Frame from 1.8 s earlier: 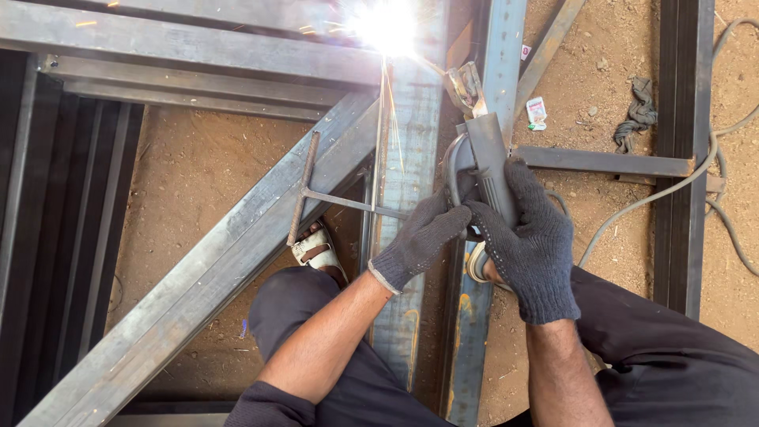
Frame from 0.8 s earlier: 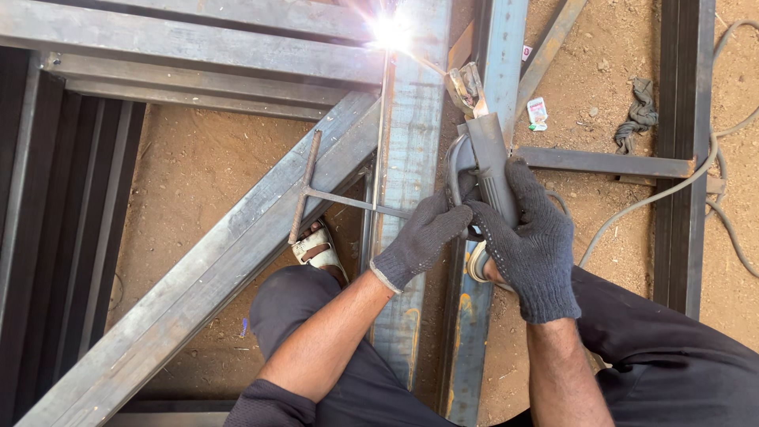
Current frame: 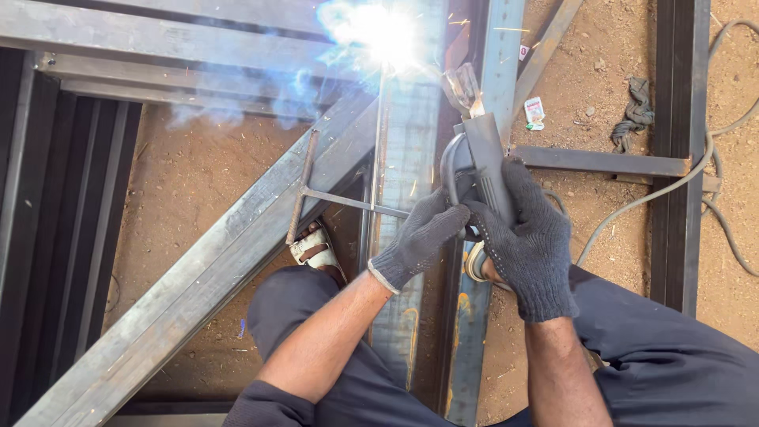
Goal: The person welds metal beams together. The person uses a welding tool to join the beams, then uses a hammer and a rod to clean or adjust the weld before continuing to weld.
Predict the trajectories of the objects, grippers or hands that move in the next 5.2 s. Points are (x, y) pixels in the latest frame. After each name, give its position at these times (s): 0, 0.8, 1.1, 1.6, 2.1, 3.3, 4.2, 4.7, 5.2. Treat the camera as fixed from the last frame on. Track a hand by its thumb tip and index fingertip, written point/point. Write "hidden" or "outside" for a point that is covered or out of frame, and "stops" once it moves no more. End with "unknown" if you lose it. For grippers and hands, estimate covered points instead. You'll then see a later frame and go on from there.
grey welding electrode holder: (483, 148) (483, 149) (483, 150) (485, 152) (485, 153) (489, 152) (488, 154) (500, 152) (474, 167)
left hand: (461, 213)/(480, 190) (462, 216)/(477, 186) (462, 212)/(474, 184) (466, 215)/(484, 207) (463, 215)/(474, 188) (465, 215)/(480, 210) (465, 215)/(480, 194) (421, 163)/(400, 138) (391, 171)/(381, 172)
right hand: (474, 211)/(509, 169) (474, 211)/(509, 170) (472, 214)/(508, 172) (472, 211)/(511, 169) (472, 216)/(511, 175) (473, 211)/(512, 172) (474, 215)/(514, 172) (483, 211)/(526, 173) (460, 225)/(499, 184)

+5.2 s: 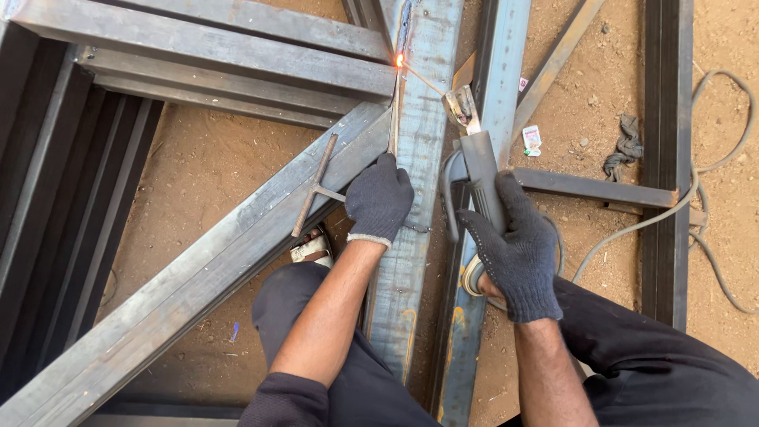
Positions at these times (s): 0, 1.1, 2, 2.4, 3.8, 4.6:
grey welding electrode holder: (479, 166) (511, 138) (463, 118) (485, 109) (540, 41) (524, 63)
thin loose welding rod: (394, 136) (411, 164) (389, 93) (375, 62) (379, 69) (391, 65)
left hand: (401, 171)/(391, 172) (413, 163)/(424, 159) (403, 144)/(408, 135) (391, 108)/(393, 96) (396, 110)/(407, 111) (411, 108)/(422, 108)
right hand: (465, 219)/(503, 183) (490, 192)/(533, 155) (446, 169)/(484, 135) (464, 162)/(501, 130) (525, 108)/(561, 47) (515, 126)/(548, 77)

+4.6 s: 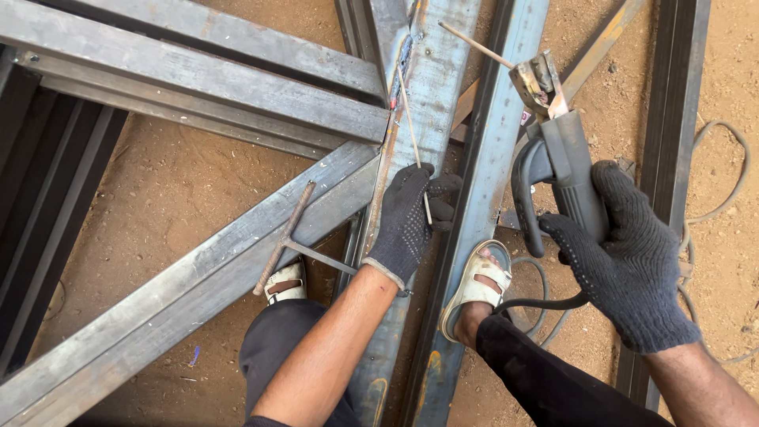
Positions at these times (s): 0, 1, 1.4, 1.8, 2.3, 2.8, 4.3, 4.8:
grey welding electrode holder: (567, 154) (568, 152) (568, 151) (562, 151) (561, 154) (547, 156) (566, 156) (553, 154)
thin loose welding rod: (414, 142) (428, 148) (423, 139) (428, 143) (431, 143) (438, 145) (444, 144) (452, 144)
left hand: (421, 170)/(432, 167) (442, 174)/(450, 180) (432, 162)/(443, 168) (434, 169)/(445, 172) (437, 167)/(449, 168) (442, 169)/(456, 169) (448, 164)/(464, 162) (453, 166)/(470, 162)

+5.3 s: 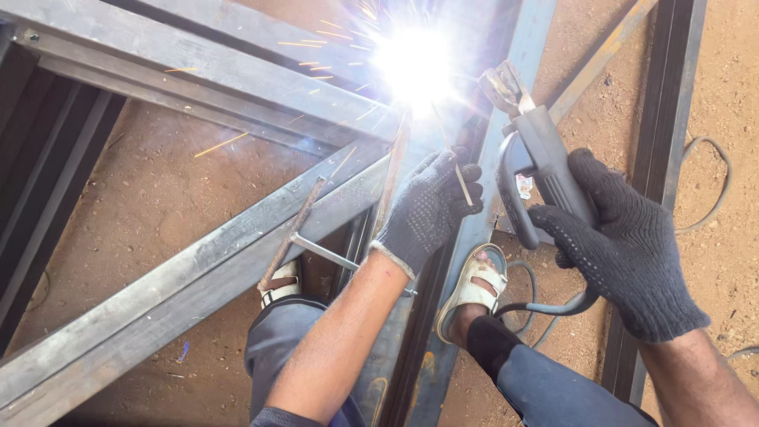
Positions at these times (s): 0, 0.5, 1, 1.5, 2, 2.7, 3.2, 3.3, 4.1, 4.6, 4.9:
thin loose welding rod: (448, 140) (447, 142) (443, 138) (440, 139) (435, 143) (438, 149) (392, 138) stops
left hand: (450, 154)/(464, 154) (445, 155)/(462, 151) (444, 156)/(462, 155) (442, 154)/(458, 153) (442, 164)/(454, 165) (445, 167)/(454, 170) (413, 166)/(421, 170) stops
right hand: (539, 217)/(576, 164) (536, 211)/(560, 167) (539, 213)/(580, 159) (535, 211)/(576, 157) (540, 207)/(576, 156) (533, 209)/(560, 161) (534, 208)/(571, 156) (532, 207)/(569, 156) (538, 212)/(573, 160) (530, 216)/(568, 163) (528, 219)/(567, 166)

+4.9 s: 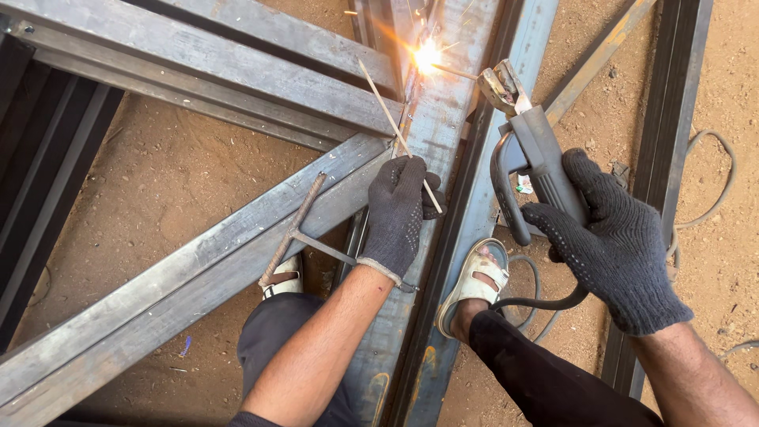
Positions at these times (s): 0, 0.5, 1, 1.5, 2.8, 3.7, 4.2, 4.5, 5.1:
grey welding electrode holder: (538, 146) (572, 133) (689, 210) (626, 184) (458, 78) (438, 60) (425, 64) (412, 82) outside
thin loose welding rod: (400, 136) (399, 133) (378, 152) (416, 159) (97, 166) (142, 167) (154, 160) (150, 163) (159, 145)
left hand: (421, 160)/(426, 163) (418, 159)/(426, 167) (369, 208)/(375, 213) (398, 215)/(385, 217) (170, 248)/(186, 239) (200, 248)/(217, 243) (207, 243)/(223, 235) (204, 241)/(223, 238) (212, 228)/(229, 224)
right hand: (534, 215)/(575, 162) (561, 208)/(605, 153) (715, 344)/outside (655, 317)/(718, 256) (460, 181)/(486, 119) (432, 147)/(477, 107) (421, 154)/(451, 123) (427, 173)/(458, 143) outside

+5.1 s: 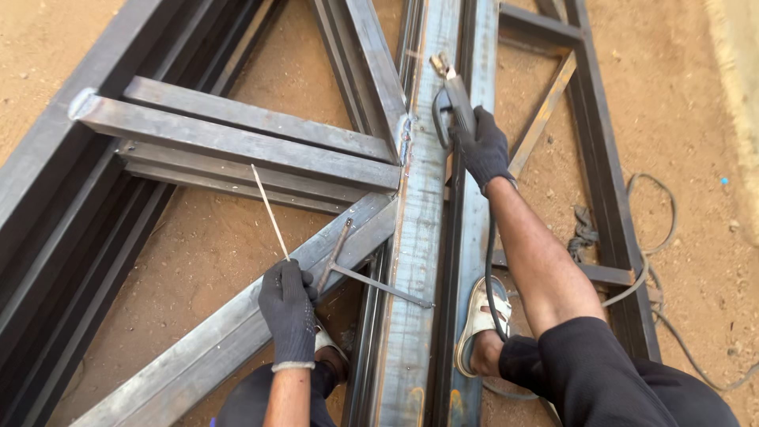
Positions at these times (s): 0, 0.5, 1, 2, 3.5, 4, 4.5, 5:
grey welding electrode holder: (457, 98) (444, 80) (451, 112) stops
T-shaped metal chipping hammer: (356, 276) (356, 276) (356, 276) (435, 273) (465, 318) (372, 269) (492, 253) (465, 320)
thin loose welding rod: (272, 217) (293, 206) (278, 206) (331, 271) (340, 264) (339, 262) (353, 262) (350, 274)
left hand: (292, 263)/(300, 264) (304, 251)/(315, 261) (291, 251)/(301, 260) (312, 307)/(308, 307) (327, 304)/(328, 311) stops
right hand: (452, 126)/(475, 109) (441, 110)/(463, 88) (448, 105)/(484, 84) (426, 301)/(422, 298) (413, 326)/(412, 317) (397, 300)/(402, 294) (433, 288)/(431, 292) (409, 309)/(415, 309)

